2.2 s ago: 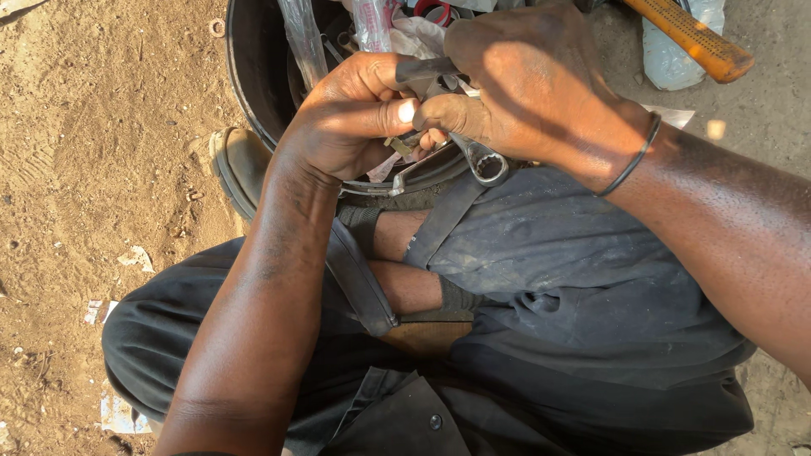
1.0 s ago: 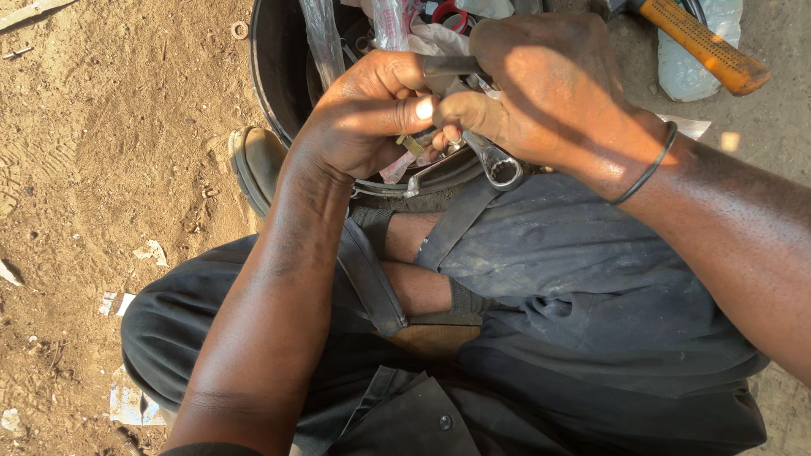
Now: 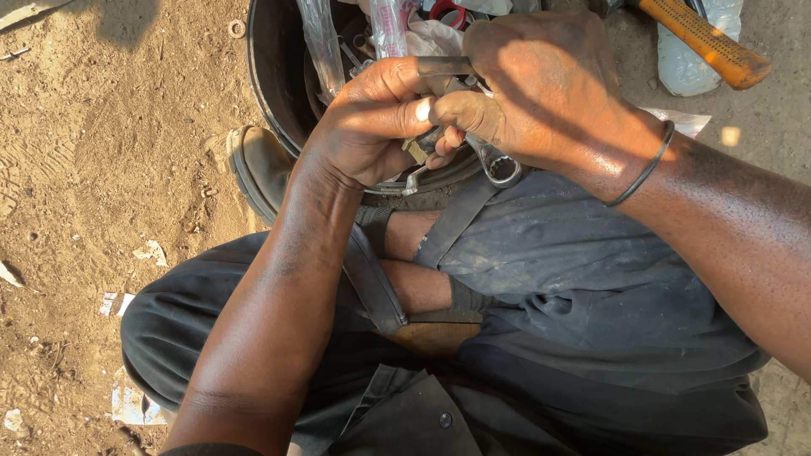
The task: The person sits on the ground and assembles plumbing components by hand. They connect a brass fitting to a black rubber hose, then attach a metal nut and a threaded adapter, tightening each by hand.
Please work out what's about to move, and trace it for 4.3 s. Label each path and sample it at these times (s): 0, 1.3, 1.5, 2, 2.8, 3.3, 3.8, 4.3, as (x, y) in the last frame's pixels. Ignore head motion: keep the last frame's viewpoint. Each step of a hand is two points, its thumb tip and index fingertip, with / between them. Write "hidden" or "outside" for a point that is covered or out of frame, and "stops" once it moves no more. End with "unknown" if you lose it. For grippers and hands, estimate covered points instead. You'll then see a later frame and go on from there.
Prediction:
short black tube with brass fitting: (424, 137) (439, 98) (460, 53) (456, 68) (461, 69) (464, 69) (430, 131) (427, 134)
thin flat metal blade: (451, 66) (466, 39) (471, 18) (461, 42) (473, 17) (455, 48) (451, 51) (443, 60)
left hand: (426, 107)/(459, 91) (435, 74)/(448, 73) (446, 74)/(461, 59) (443, 89)/(459, 75) (457, 75)/(460, 58) (447, 96)/(464, 72) (430, 104)/(448, 109) (421, 106)/(454, 85)
right hand: (431, 124)/(494, 77) (442, 67)/(496, 57) (454, 65)/(495, 42) (449, 92)/(493, 48) (449, 74)/(496, 35) (443, 95)/(489, 44) (435, 102)/(486, 65) (411, 120)/(477, 81)

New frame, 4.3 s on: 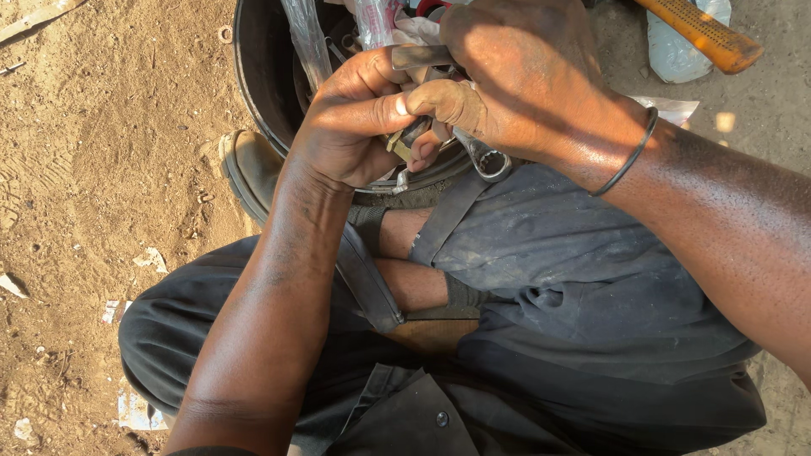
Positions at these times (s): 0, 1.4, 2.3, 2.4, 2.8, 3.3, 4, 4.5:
short black tube with brass fitting: (414, 129) hidden hidden hidden hidden (435, 50) (433, 59) (418, 69)
thin flat metal blade: (428, 56) (459, 11) (446, 53) (445, 54) (448, 22) hidden hidden (547, 7)
left hand: (407, 102)/(439, 80) (440, 61)/(442, 37) (433, 88)/(442, 72) (431, 90)/(438, 77) (442, 61)/(439, 48) (435, 69)/(437, 38) (429, 62)/(438, 34) (429, 83)/(434, 43)
right hand: (398, 116)/(463, 75) (440, 50)/(480, 50) (432, 83)/(476, 67) (434, 83)/(475, 71) (436, 52)/(469, 55) (468, 30)/(471, 39) (500, 20)/(513, 45) (557, 31)/(565, 42)

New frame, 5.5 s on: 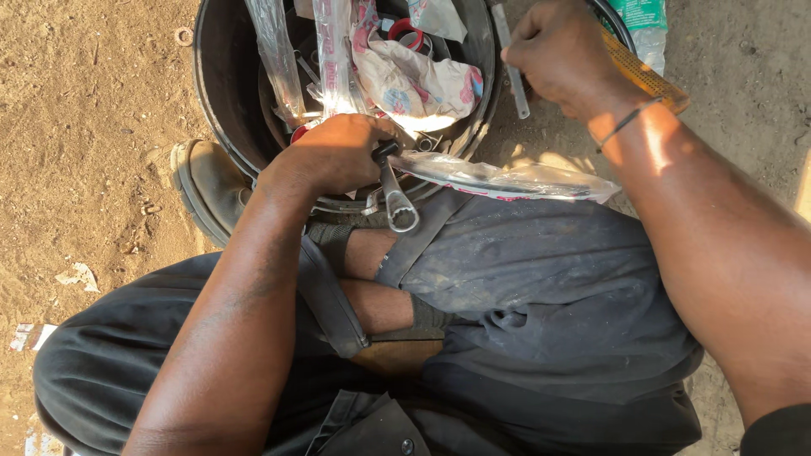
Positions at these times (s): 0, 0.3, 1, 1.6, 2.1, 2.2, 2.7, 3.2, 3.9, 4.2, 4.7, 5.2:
short black tube with brass fitting: (385, 149) (385, 151) (412, 162) (361, 68) (319, 20) (369, 52) (330, 73) (303, 87) (299, 81) hidden hidden hidden
thin flat metal blade: (511, 61) (499, 68) (559, 41) (556, 114) (525, 124) (525, 124) (525, 124) (525, 124) (525, 124) (525, 124) hidden hidden
long silver ring spanner: (389, 181) (389, 181) (389, 181) (389, 181) (389, 181) (389, 181) (389, 181) (389, 181) (305, 186) hidden hidden hidden
curved hose in printed plastic sleeve: (507, 179) (506, 181) (521, 182) (406, 38) (360, 38) (429, 31) (488, 38) (479, 36) (467, 18) (496, 24) (544, 10) (551, 6)
straight hose in printed plastic sleeve: (335, 57) (335, 57) (335, 57) (335, 57) (335, 57) (335, 57) (320, 56) (300, 51) (292, 30) (304, 14) stops
left hand: (387, 170)/(399, 140) (371, 176)/(396, 141) (414, 193)/(430, 150) (387, 87)/(377, 59) (364, 37)/(354, 25) (388, 70)/(386, 55) (364, 152)/(360, 140) (318, 102)/(302, 88) (304, 97)/(287, 83) (364, 110)/(363, 104) (345, 99)/(344, 86) (351, 105)/(356, 86)
right hand: (506, 49)/(517, 55) (496, 65)/(503, 41) (556, 27)/(549, 32) (548, 107)/(554, 96) (459, 56)/(469, 30) (420, 79)/(425, 56) (486, 32)/(485, 45) (455, 60)/(456, 58) (448, 23)/(461, 26) (485, 11)/(490, 82) (419, 85)/(434, 112) (404, 102)/(428, 120)

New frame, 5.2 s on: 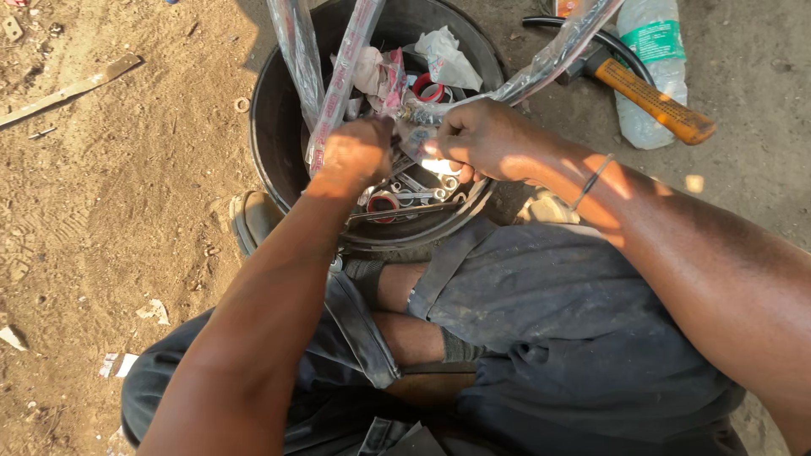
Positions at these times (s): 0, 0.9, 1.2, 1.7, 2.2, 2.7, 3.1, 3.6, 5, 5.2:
short black tube with brass fitting: hidden hidden (422, 133) (426, 134) (432, 140) (425, 130) (419, 125) (423, 134) (402, 147) (400, 149)
crumpled pink-printed plastic wrapper: hidden (452, 115) (449, 106) (447, 108) (450, 117) (448, 113) (444, 110) (443, 116) (435, 128) (434, 144)
left hand: (382, 151)/(386, 133) (442, 142)/(444, 123) (438, 141)/(425, 116) (453, 147)/(424, 109) (462, 160)/(430, 108) (462, 139)/(445, 105) (455, 127)/(450, 103) (459, 151)/(434, 108) (425, 136)/(432, 122) (425, 142)/(434, 133)
right hand: (427, 148)/(451, 161) (455, 126)/(447, 85) (438, 123)/(453, 146) (443, 127)/(451, 143) (451, 127)/(464, 143) (458, 101)/(463, 122) (462, 94)/(462, 116) (449, 129)/(458, 136) (460, 125)/(447, 104) (440, 176)/(418, 115)

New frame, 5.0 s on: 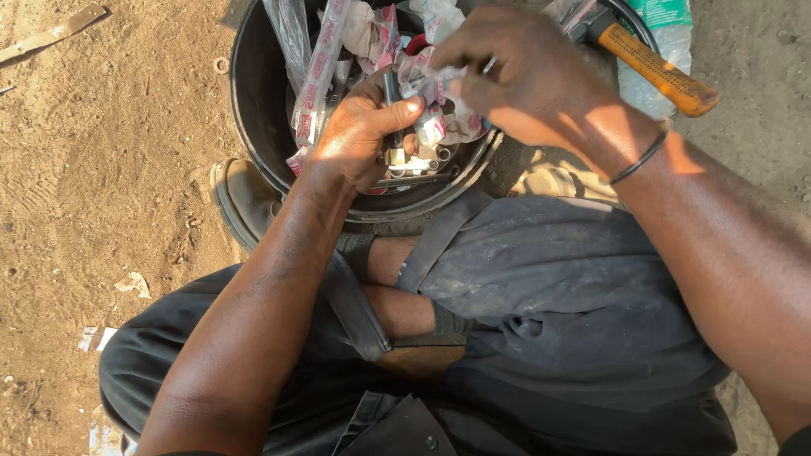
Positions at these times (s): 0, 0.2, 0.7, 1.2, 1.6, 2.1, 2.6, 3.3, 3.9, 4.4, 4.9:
short black tube with brass fitting: (393, 111) (391, 114) (377, 93) (380, 83) (394, 83) (311, 37) (392, 85) (392, 86) (396, 87) stops
crumpled pink-printed plastic wrapper: (428, 91) (427, 109) (433, 99) (440, 64) (443, 71) (385, 54) hidden hidden hidden hidden hidden
silver threaded hex adapter: hidden hidden hidden hidden hidden (451, 69) (451, 76) (419, 81) (421, 83) stops
silver hex nut: hidden hidden hidden hidden hidden (483, 76) (485, 77) (453, 78) (454, 81) (460, 92) (461, 86)
left hand: (418, 100)/(426, 85) (418, 106)/(428, 98) (405, 97)/(409, 66) (414, 90)/(408, 75) (428, 98)/(418, 81) (346, 59)/(343, 56) (420, 95)/(417, 81) (437, 90)/(433, 86) (437, 97)/(435, 84) stops
right hand: (455, 88)/(442, 65) (433, 144)/(411, 76) (441, 114)/(449, 67) (454, 60)/(449, 45) (464, 40)/(456, 49) (479, 40)/(460, 61) (476, 38)/(464, 72) (461, 50)/(450, 75) (461, 56)/(446, 62) (452, 55)/(446, 78) (454, 52)/(446, 71)

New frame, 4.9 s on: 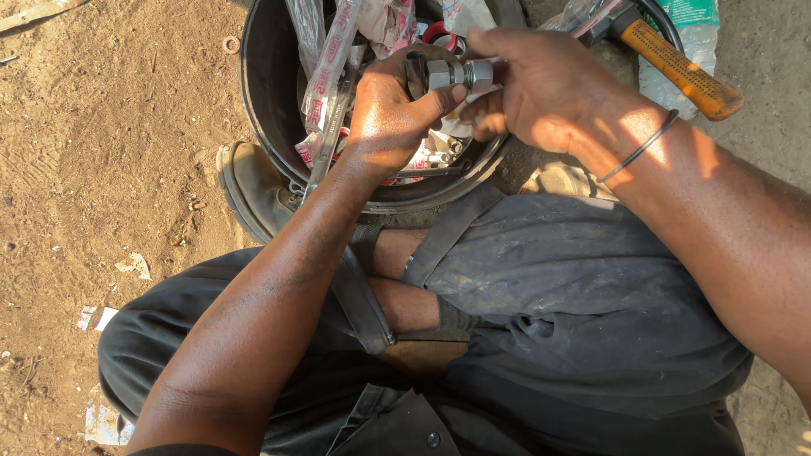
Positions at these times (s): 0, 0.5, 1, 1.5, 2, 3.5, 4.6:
short black tube with brass fitting: (416, 76) (418, 78) (411, 75) (401, 70) (411, 70) (400, 55) (399, 64)
silver threaded hex adapter: (444, 75) (446, 77) (443, 72) (434, 68) (445, 74) (451, 57) (449, 59)
silver hex nut: (479, 76) (480, 83) (489, 95) (490, 109) stops
left hand: (459, 92)/(453, 69) (459, 94)/(455, 70) (457, 90)/(452, 67) (441, 85)/(442, 58) (454, 84)/(443, 65) (442, 60)/(425, 60) (438, 60)/(438, 68)
right hand: (475, 40)/(465, 60) (472, 45)/(462, 67) (480, 37)/(469, 62) (485, 17)/(461, 68) (471, 56)/(466, 74) (469, 47)/(459, 70) (465, 58)/(455, 71)

